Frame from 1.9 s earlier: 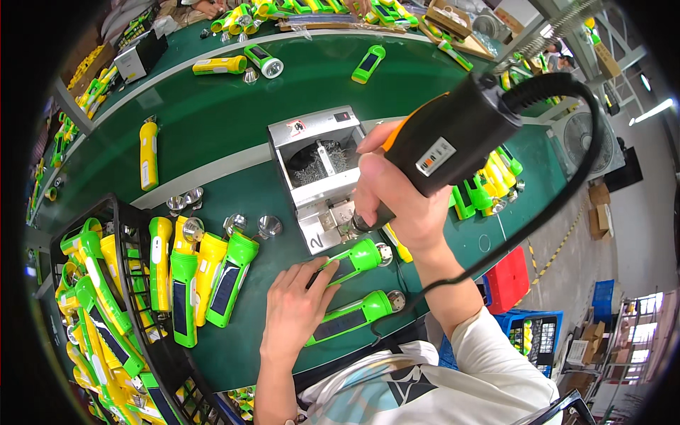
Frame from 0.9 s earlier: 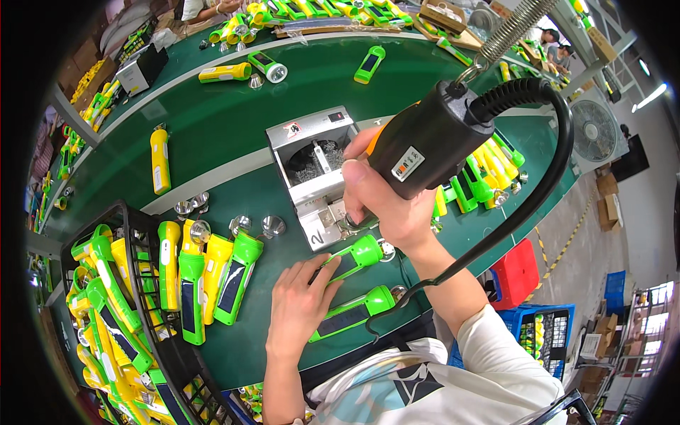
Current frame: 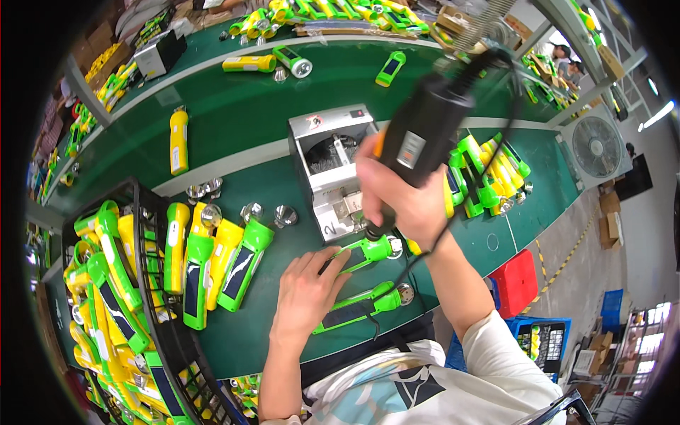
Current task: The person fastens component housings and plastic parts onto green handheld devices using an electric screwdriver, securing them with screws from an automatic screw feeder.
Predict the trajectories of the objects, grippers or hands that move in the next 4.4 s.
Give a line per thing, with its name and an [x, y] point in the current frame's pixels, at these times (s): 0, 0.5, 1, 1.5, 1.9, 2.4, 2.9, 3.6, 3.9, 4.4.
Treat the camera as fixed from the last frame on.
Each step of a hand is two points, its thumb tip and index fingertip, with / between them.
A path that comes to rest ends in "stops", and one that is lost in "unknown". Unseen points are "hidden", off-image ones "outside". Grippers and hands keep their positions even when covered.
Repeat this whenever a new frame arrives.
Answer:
black and orange electric screwdriver: [416, 138] [437, 210] [436, 230] [409, 225] [450, 226] [555, 288] [495, 201] [561, 198] [564, 209] [530, 212]
green solar flashlight: [357, 257] [356, 255] [350, 259] [355, 264] [356, 289] [244, 97] [307, 82] [298, 103] stops
green and yellow solar flashlight: [249, 64] [249, 64] [249, 64] [249, 64] [249, 64] [249, 64] [249, 64] [267, 64] [261, 59] [213, 236]
left hand: [346, 277]/[345, 255] [347, 277]/[346, 256] [346, 277]/[346, 255] [345, 277]/[342, 255] [328, 292]/[325, 272] [243, 131]/[232, 111] [304, 112]/[298, 83] [255, 74]/[268, 56] [250, 80]/[257, 59] [218, 272]/[191, 211]
right hand: [353, 165]/[359, 163] [374, 227]/[380, 202] [377, 240]/[392, 224] [356, 241]/[369, 227] [413, 278]/[407, 231] [617, 308]/[602, 304] [576, 248]/[568, 233] [531, 214]/[532, 185] [539, 216]/[537, 191] [489, 227]/[495, 192]

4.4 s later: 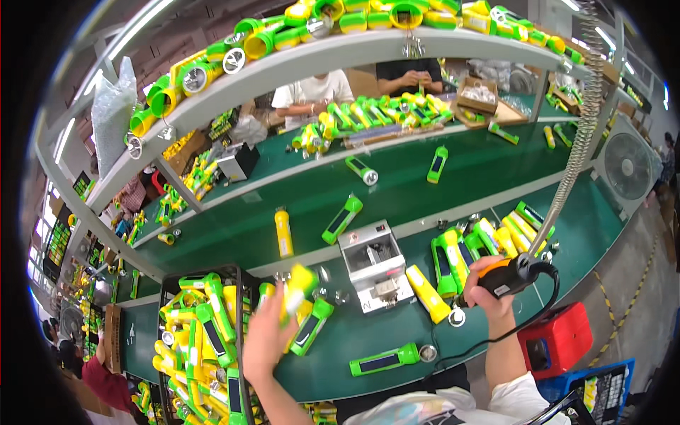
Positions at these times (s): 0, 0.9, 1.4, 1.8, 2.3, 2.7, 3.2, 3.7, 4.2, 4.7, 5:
black and orange electric screwdriver: [506, 277] [474, 283] [451, 274] [426, 276] [419, 274] [393, 227] [419, 264] [412, 244] [424, 270] [420, 272] [425, 275]
green and yellow solar flashlight: [292, 297] [380, 332] [375, 324] stops
left hand: [293, 319]/[280, 283] [377, 347]/[381, 322] [365, 344]/[364, 319] [363, 343]/[364, 323] [361, 347]/[363, 324] [361, 344]/[363, 323] [361, 343]/[358, 324] stops
right hand: [467, 294]/[475, 267] [447, 303]/[448, 267] [428, 292]/[428, 259] [401, 289]/[412, 255] [392, 284]/[401, 252] [368, 247]/[368, 233] [381, 264]/[383, 248] [380, 258]/[380, 244] [381, 277]/[385, 277] [384, 279]/[391, 252] [384, 281]/[388, 257]

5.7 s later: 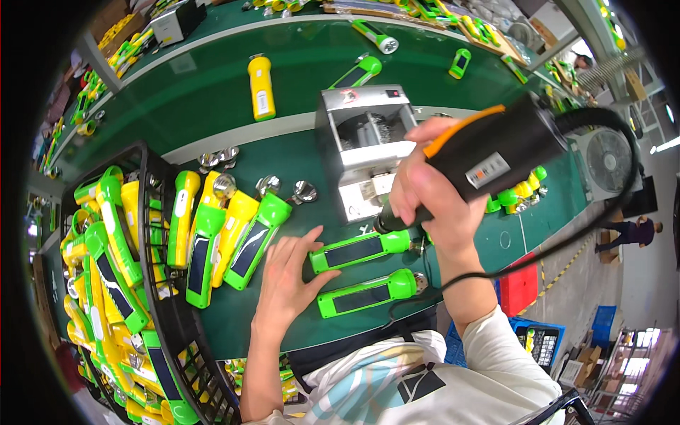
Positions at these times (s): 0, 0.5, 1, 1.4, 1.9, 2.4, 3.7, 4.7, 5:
black and orange electric screwdriver: [483, 157] [398, 213] [382, 217] [370, 233] [365, 230] [537, 206] [468, 146] [510, 173] [511, 178]
green and yellow solar flashlight: [358, 250] [343, 260] [343, 259] [328, 264] [348, 257] [363, 250] stops
yellow flashlight: [261, 88] [261, 88] [261, 88] [261, 88] [261, 88] [261, 88] [280, 85] [184, 236] [185, 228]
left hand: [333, 274]/[321, 231] [336, 274]/[294, 211] [335, 273]/[285, 208] [338, 271]/[277, 210] [337, 267]/[269, 210] [338, 274]/[331, 248] [295, 100]/[266, 71] [196, 260]/[173, 230] [206, 264]/[186, 237]
right hand: [408, 165]/[411, 128] [320, 230]/[331, 186] [310, 232]/[326, 199] [303, 245]/[315, 225] [303, 251]/[299, 222] [499, 212]/[497, 177] [411, 158]/[418, 138] [454, 172]/[456, 137] [460, 178]/[462, 141]

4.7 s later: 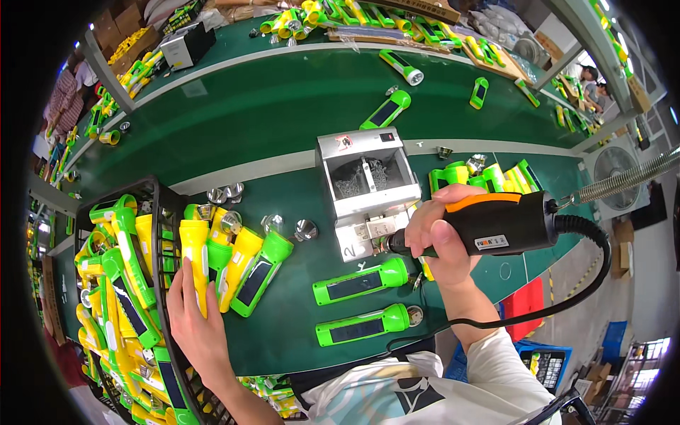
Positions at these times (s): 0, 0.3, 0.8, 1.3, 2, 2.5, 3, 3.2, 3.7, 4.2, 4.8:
black and orange electric screwdriver: [491, 225] [491, 231] [494, 239] [492, 240] [490, 250] [490, 249] [445, 174] [447, 171] [455, 183] [441, 258] [400, 283]
left hand: [206, 288]/[185, 260] [215, 292]/[197, 269] [324, 308]/[319, 286] [325, 308]/[319, 291] [325, 307]/[319, 292] [325, 307]/[319, 291] [327, 306]/[319, 291] [330, 306]/[321, 290] [334, 302]/[328, 284] [336, 296]/[332, 276] [335, 297]/[332, 276]
right hand: [433, 227]/[439, 189] [438, 233]/[444, 193] [438, 242]/[447, 199] [434, 246]/[447, 198] [437, 257]/[447, 206] [442, 261]/[451, 207] [384, 191]/[387, 167] [388, 188]/[394, 163] [398, 191]/[402, 168] [372, 270]/[377, 228] [341, 287]/[350, 254]

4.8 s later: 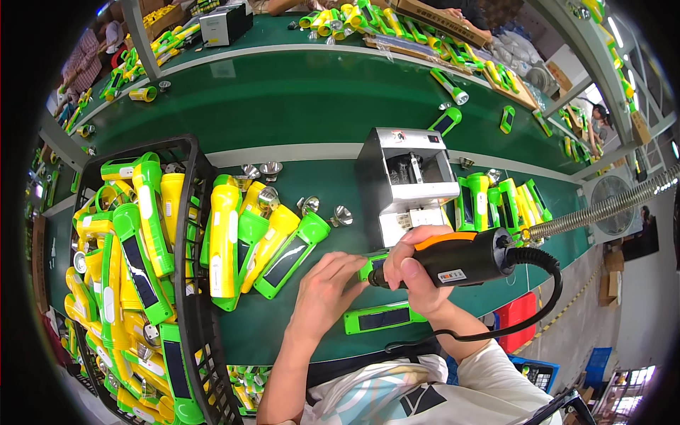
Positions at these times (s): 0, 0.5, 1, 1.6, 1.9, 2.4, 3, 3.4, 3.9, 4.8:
black and orange electric screwdriver: [455, 259] [436, 276] [409, 265] [548, 237] [533, 232] [526, 232] [467, 160] [499, 200] [479, 217] [492, 238]
green and yellow solar flashlight: [380, 266] [376, 267] [358, 275] [390, 266] stops
left hand: [363, 285]/[364, 263] [361, 285]/[364, 262] [362, 285]/[362, 264] [353, 290]/[351, 266] [385, 286]/[384, 270] [382, 284]/[377, 272] [383, 285]/[388, 264] stops
right hand: [400, 262]/[409, 233] [380, 278]/[397, 255] [360, 271]/[370, 253] [513, 225]/[519, 199] [496, 225]/[496, 199] [487, 228]/[491, 200] [426, 177]/[427, 161] [448, 205]/[452, 185] [436, 221]/[440, 202] [443, 241]/[454, 223]

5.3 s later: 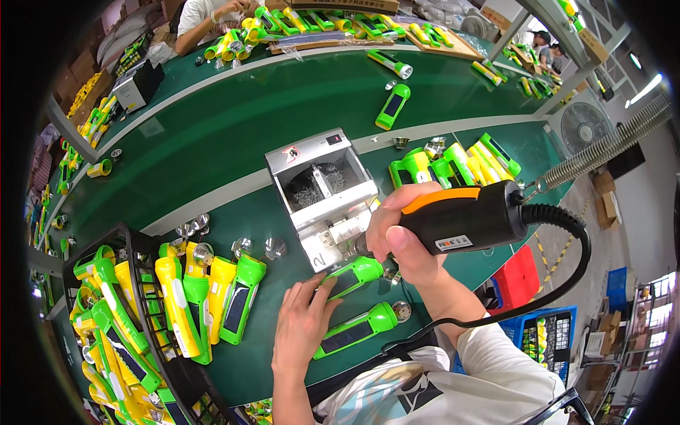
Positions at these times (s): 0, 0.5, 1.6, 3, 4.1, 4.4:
black and orange electric screwdriver: [455, 220] [384, 146] [424, 202] [443, 217] [415, 194] [427, 232]
right hand: [380, 232]/[389, 199] [327, 183]/[329, 166] [351, 220]/[363, 206] [359, 230]/[367, 203] [349, 225]/[351, 204] [368, 252]/[368, 228]

